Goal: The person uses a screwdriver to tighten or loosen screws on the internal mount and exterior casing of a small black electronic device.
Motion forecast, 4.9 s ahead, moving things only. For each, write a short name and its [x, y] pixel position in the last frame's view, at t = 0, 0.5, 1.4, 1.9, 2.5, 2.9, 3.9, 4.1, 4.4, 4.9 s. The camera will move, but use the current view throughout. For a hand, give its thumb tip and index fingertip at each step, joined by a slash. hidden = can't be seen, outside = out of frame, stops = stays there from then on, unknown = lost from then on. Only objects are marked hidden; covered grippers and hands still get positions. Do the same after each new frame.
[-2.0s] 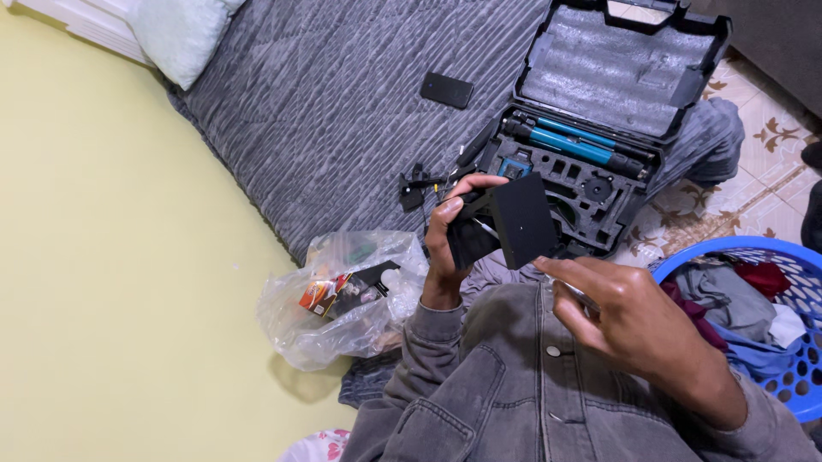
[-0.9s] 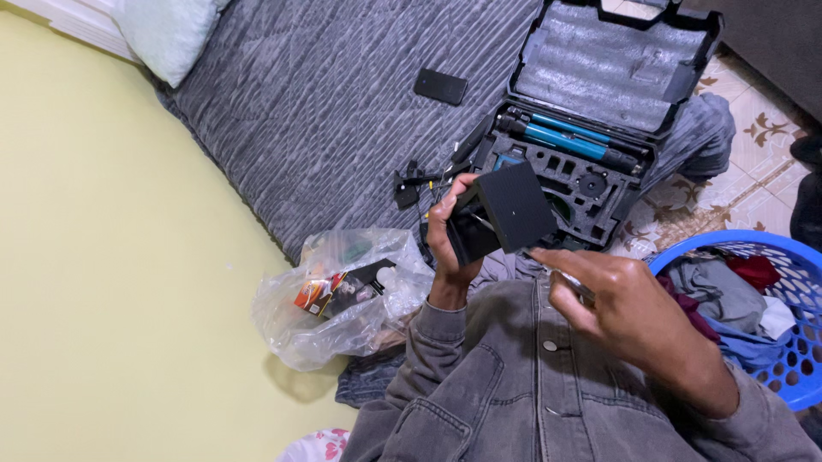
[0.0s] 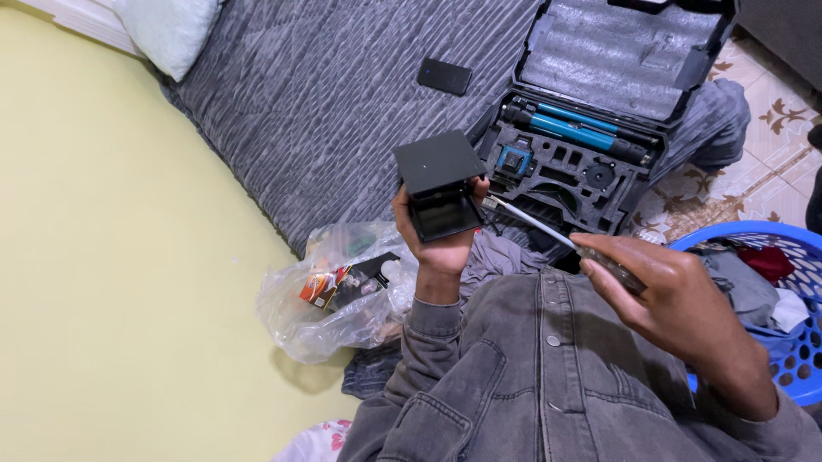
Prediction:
black scissor-mount device with square top plate: [441, 184] [428, 182] [411, 236] [408, 224] [449, 211] [528, 191] [580, 189] [559, 158] [544, 144] [548, 157]
long silver screwdriver with clear handle: [568, 243] [569, 243] [559, 244] [469, 221] stops
small black screwdriver: hidden hidden hidden [467, 179] [531, 207] [627, 202] [694, 230] [714, 239] [654, 255] [598, 238]
left hand: [402, 183]/[441, 157] [398, 185]/[447, 162] [385, 241]/[414, 236] [381, 229]/[399, 215] [436, 187]/[487, 174] [500, 161]/[558, 183] [578, 200]/[522, 118] [513, 146]/[541, 115] [506, 143]/[563, 133] [550, 179]/[554, 146]
right hand: [586, 273]/[579, 238] [582, 270]/[576, 239] [540, 232]/[536, 233] [460, 185]/[467, 180] [538, 208]/[534, 202] [603, 202]/[589, 189] [651, 206]/[631, 233] [674, 227]/[664, 181] [654, 250]/[608, 201] [591, 248]/[577, 234]

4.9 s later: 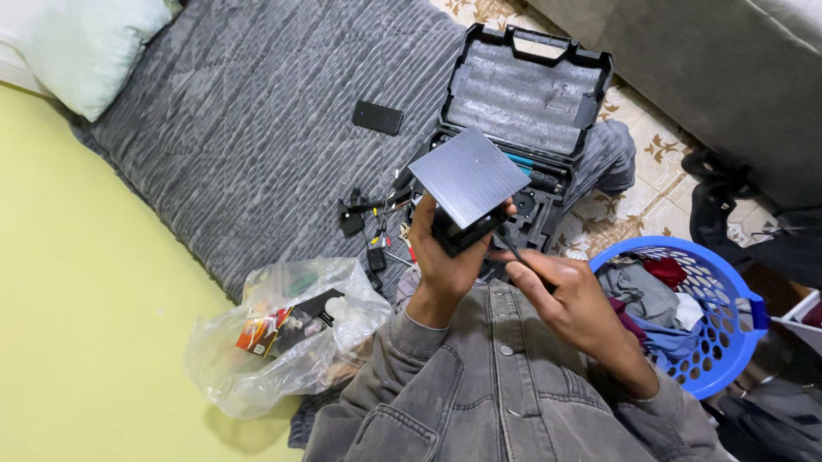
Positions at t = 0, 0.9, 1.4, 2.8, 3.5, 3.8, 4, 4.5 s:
black scissor-mount device with square top plate: [467, 187] [484, 189] [501, 196] [393, 226] [399, 268] [356, 263] [355, 255] [340, 246]
long silver screwdriver with clear handle: [403, 261] [403, 261] [403, 261] [403, 261] [403, 261] [403, 261] [413, 239] [440, 241]
small black screwdriver: [520, 259] [537, 261] [543, 262] [461, 206] hidden hidden hidden hidden
left hand: [471, 207]/[472, 177] [448, 191]/[499, 176] [508, 229]/[476, 192] [377, 232]/[426, 208] [376, 274]/[408, 258] [340, 269]/[365, 246] [337, 266]/[364, 240] [323, 258]/[348, 225]
right hand: [515, 270]/[502, 257] [529, 257]/[532, 257] [523, 258]/[535, 254] [462, 195]/[467, 202] [427, 262]/[422, 261] [403, 227]/[405, 229] [404, 236]/[400, 227] [418, 227]/[428, 231]

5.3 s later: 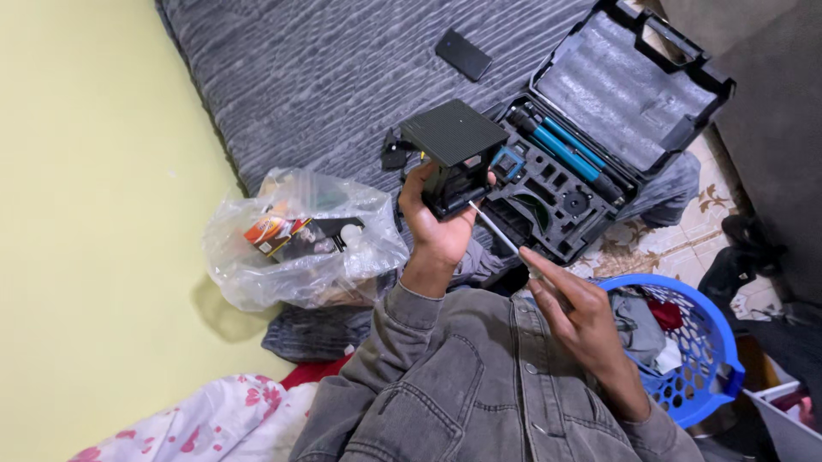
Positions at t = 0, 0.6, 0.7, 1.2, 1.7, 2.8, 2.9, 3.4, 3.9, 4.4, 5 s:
black scissor-mount device with square top plate: [453, 153] [481, 157] [488, 158] [505, 169] [516, 180] [418, 198] [409, 209] [408, 215] [499, 198] [506, 168] [526, 187]
long silver screwdriver with clear handle: [516, 250] [525, 246] [532, 241] [548, 237] [563, 246] [484, 211] [473, 209] hidden hidden hidden hidden
small black screwdriver: hidden hidden hidden hidden hidden hidden hidden hidden [544, 204] [577, 251] [573, 264]
left hand: [424, 163]/[446, 149] [444, 164]/[470, 156] [450, 166]/[474, 158] [460, 172]/[493, 167] [473, 182]/[497, 177] [392, 213]/[429, 181] [381, 221]/[416, 196] [368, 238]/[432, 193] [474, 182]/[529, 185] [474, 174]/[512, 163] [519, 221]/[499, 182]
right hand: [532, 285]/[528, 252] [560, 302]/[547, 258] [575, 305]/[558, 257] [607, 303]/[573, 246] [617, 304]/[580, 248] [478, 211]/[474, 202] [464, 210]/[461, 197] [456, 208]/[446, 203] [561, 205]/[540, 200] [583, 263]/[586, 248] [555, 260]/[565, 255]

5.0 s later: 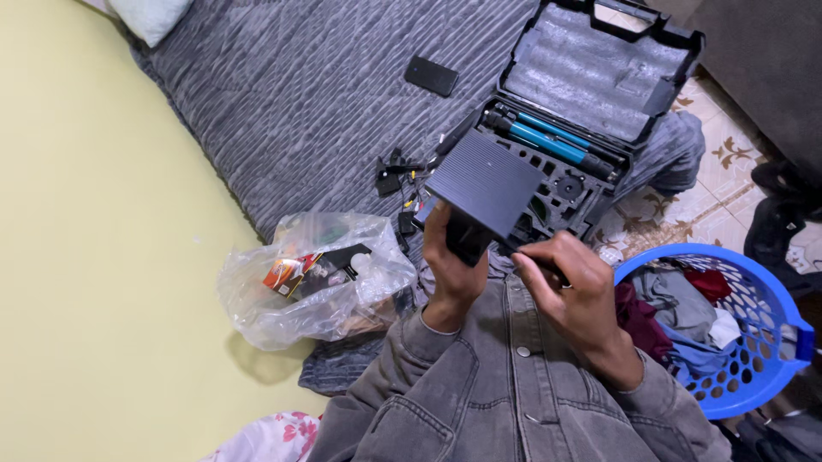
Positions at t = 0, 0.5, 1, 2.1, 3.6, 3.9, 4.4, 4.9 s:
black scissor-mount device with square top plate: [480, 193] [492, 198] [488, 185] [510, 174] [513, 162] [509, 160] [498, 142] [510, 136]
small black screwdriver: [533, 259] [533, 267] [530, 254] hidden [567, 198] [576, 201] [560, 190] [546, 180]
left hand: [484, 226]/[452, 193] [462, 219]/[470, 203] [501, 220]/[465, 190] [528, 214]/[532, 175] [522, 161]/[540, 115] [533, 161]/[537, 109] [513, 139]/[529, 95] [514, 138]/[538, 96]
right hand: [515, 259]/[524, 251] [511, 255]/[518, 259] [510, 244]/[513, 243] [542, 212]/[528, 231] [549, 203]/[555, 210] [565, 192]/[548, 200] [554, 169]/[550, 196] [545, 187]/[538, 201]

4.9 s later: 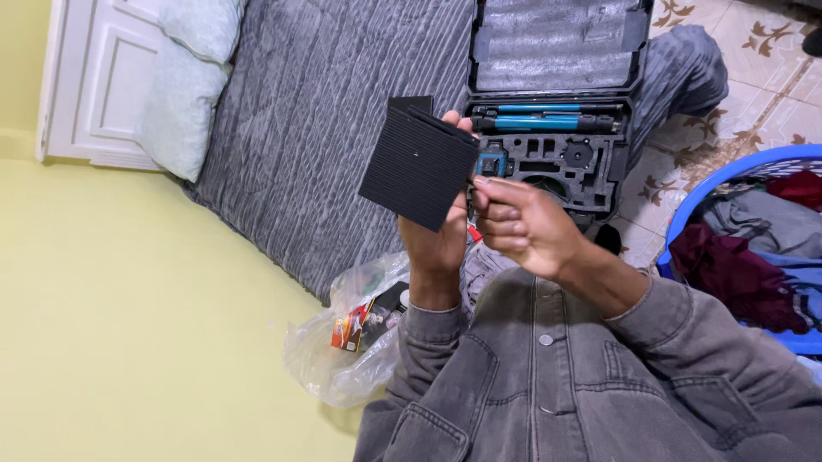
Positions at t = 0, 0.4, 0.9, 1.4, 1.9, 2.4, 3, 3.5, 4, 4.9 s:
black scissor-mount device with square top plate: [420, 166] [408, 159] [416, 164] [417, 166] [438, 177] [421, 178] [422, 181] [429, 194] [442, 179] [424, 171]
small black screwdriver: [475, 185] [486, 189] [503, 192] [502, 197] [498, 202] [491, 193] hidden hidden hidden [490, 195]
left hand: [420, 167]/[431, 124] [401, 166]/[421, 128] [407, 166]/[431, 128] [406, 170]/[425, 128] [429, 173]/[451, 134] [424, 178]/[432, 131] [443, 185]/[427, 135] [448, 185]/[435, 142] [434, 181]/[450, 142] [419, 172]/[444, 139]
right hand: [476, 192]/[478, 205] [484, 215]/[498, 182] [508, 215]/[524, 181] [508, 222]/[523, 191] [497, 208]/[503, 206] [488, 190]/[483, 212] [475, 197]/[481, 195] [489, 197]/[494, 212] [481, 199]/[485, 197] [485, 202]/[503, 204]

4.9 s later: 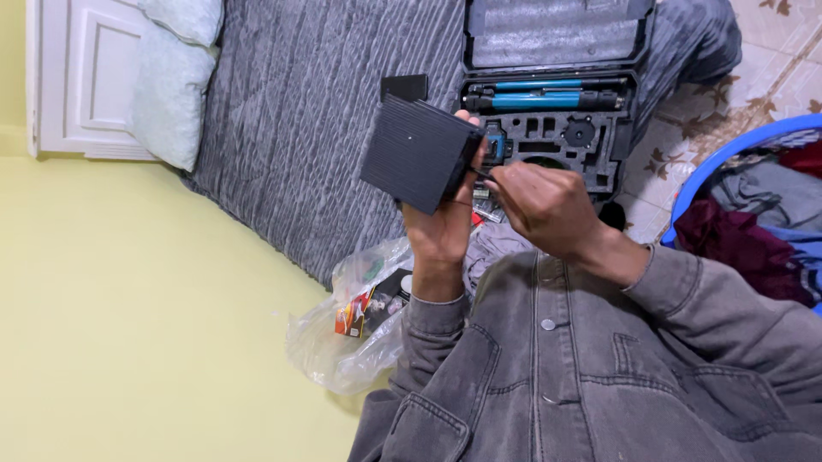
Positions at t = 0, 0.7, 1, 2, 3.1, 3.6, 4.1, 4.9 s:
black scissor-mount device with square top plate: [420, 154] [434, 154] [440, 159] [456, 171] [430, 151] [435, 153] [485, 166] [529, 226]
small black screwdriver: [489, 177] [512, 187] [504, 184] [528, 194] hidden hidden hidden hidden
left hand: [414, 156]/[440, 119] [424, 159]/[451, 122] [430, 157]/[459, 118] [451, 163]/[473, 133] [359, 155]/[410, 112] [360, 159]/[414, 127] [365, 208]/[404, 111] [433, 307]/[421, 180]
right hand: [484, 185]/[503, 186] [510, 185]/[513, 190] [510, 182]/[508, 198] [525, 179]/[525, 204] [480, 185]/[475, 211] [488, 186]/[487, 212] [512, 202]/[509, 193] [526, 214]/[521, 226]

